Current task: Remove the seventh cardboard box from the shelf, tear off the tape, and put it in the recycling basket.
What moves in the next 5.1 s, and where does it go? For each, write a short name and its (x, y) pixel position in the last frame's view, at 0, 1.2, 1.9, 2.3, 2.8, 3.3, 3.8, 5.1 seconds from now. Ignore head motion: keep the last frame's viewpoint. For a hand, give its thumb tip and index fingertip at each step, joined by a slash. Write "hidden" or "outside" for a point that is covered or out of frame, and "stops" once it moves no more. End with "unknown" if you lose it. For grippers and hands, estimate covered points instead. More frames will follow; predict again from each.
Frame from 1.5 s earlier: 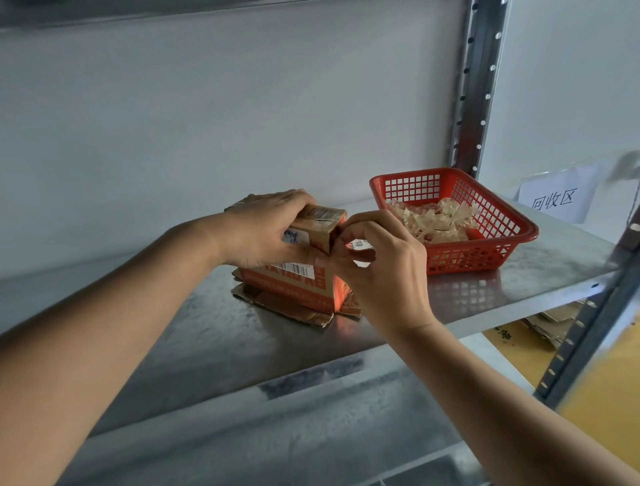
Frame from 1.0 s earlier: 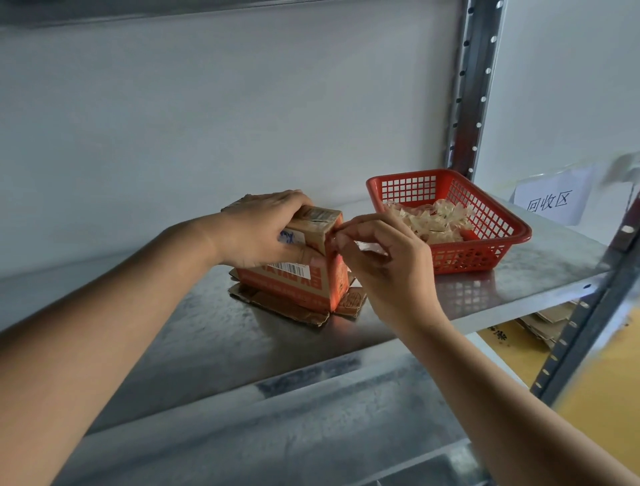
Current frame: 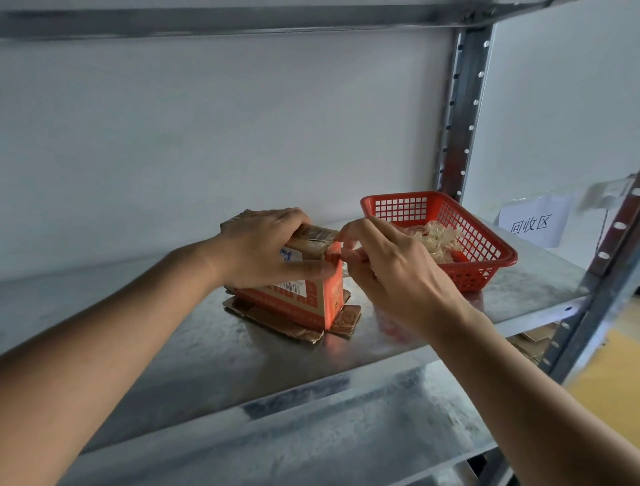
small cardboard box with red print: (288, 278) (303, 278) (325, 258) (320, 268) (319, 262) (324, 261) (328, 261) (331, 261)
strip of brown packing tape: hidden (313, 236) (302, 220) (284, 228) (273, 225) (278, 223) (290, 220) (308, 199)
left hand: (333, 267)/(310, 241) (328, 265)/(323, 235) (298, 264)/(290, 230) (313, 250)/(284, 218) (295, 237)/(270, 235) (285, 218)/(268, 240) (278, 234)/(269, 245) (296, 221)/(290, 234)
right hand: (347, 245)/(346, 241) (322, 217)/(320, 221) (302, 227)/(299, 221) (287, 217)/(288, 221) (270, 222)/(284, 229) (273, 223)/(290, 231) (296, 199)/(303, 210) (318, 185)/(309, 183)

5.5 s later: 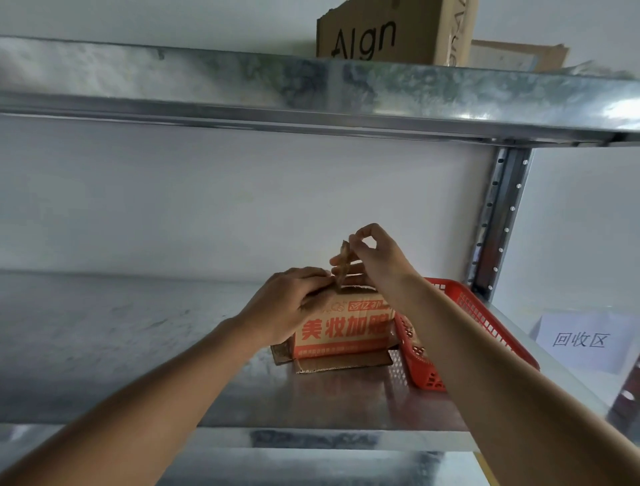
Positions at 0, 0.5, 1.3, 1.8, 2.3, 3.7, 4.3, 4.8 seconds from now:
small cardboard box with red print: (340, 323) (313, 314) (311, 313) (310, 308) (307, 306) (347, 320) stops
strip of brown packing tape: (343, 263) (382, 270) (356, 287) (362, 293) (397, 237) (431, 343) (400, 357) (413, 346)
left hand: (331, 292)/(334, 279) (297, 292)/(319, 277) (333, 292)/(348, 273) (359, 303)/(351, 274) (341, 288)/(347, 269) (393, 304)/(389, 275) stops
right hand: (352, 236)/(352, 243) (426, 239)/(423, 240) (359, 299)/(359, 294) (352, 303)/(364, 304) (404, 247)/(396, 256) (443, 320)/(427, 304) (449, 316)/(454, 300) (465, 296)/(461, 304)

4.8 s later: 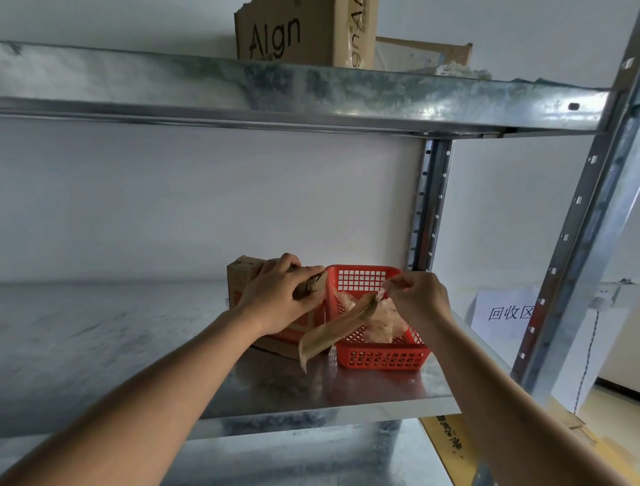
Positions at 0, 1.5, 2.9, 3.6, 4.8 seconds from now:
small cardboard box with red print: (278, 307) (251, 309) (197, 299) (188, 295) (139, 308)
left hand: (321, 289)/(319, 264) (237, 262)/(242, 269) (164, 277)/(167, 282) (159, 291)/(153, 278) (115, 267)/(100, 248)
right hand: (389, 279)/(385, 286) (285, 285)/(286, 282) (253, 280)/(237, 282) (220, 295)/(232, 277) (187, 286)/(222, 244)

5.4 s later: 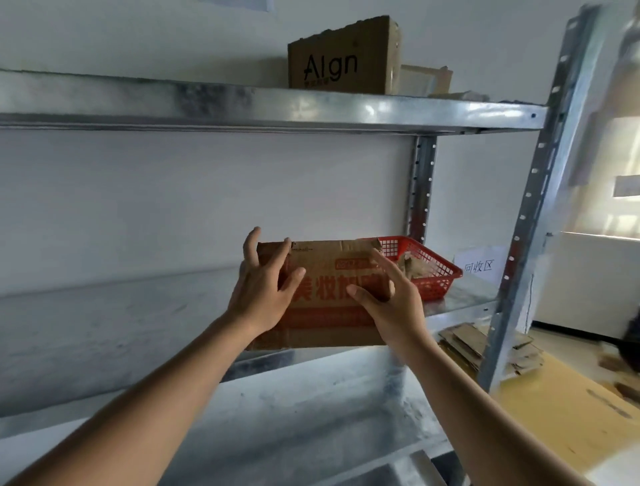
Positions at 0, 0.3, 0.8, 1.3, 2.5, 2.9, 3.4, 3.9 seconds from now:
small cardboard box with red print: (320, 294) (413, 333) outside outside (582, 342) (521, 330) (500, 337) (496, 345)
left hand: (301, 268)/(289, 239) (385, 301)/(368, 263) (589, 402)/(564, 351) outside (555, 329)/(534, 316) (506, 326)/(489, 316) (492, 341)/(479, 329) (490, 352)/(481, 338)
right hand: (348, 285)/(371, 250) (450, 328)/(468, 289) outside outside (602, 348)/(587, 322) (533, 332)/(524, 314) (510, 340)/(500, 320) (508, 347)/(489, 331)

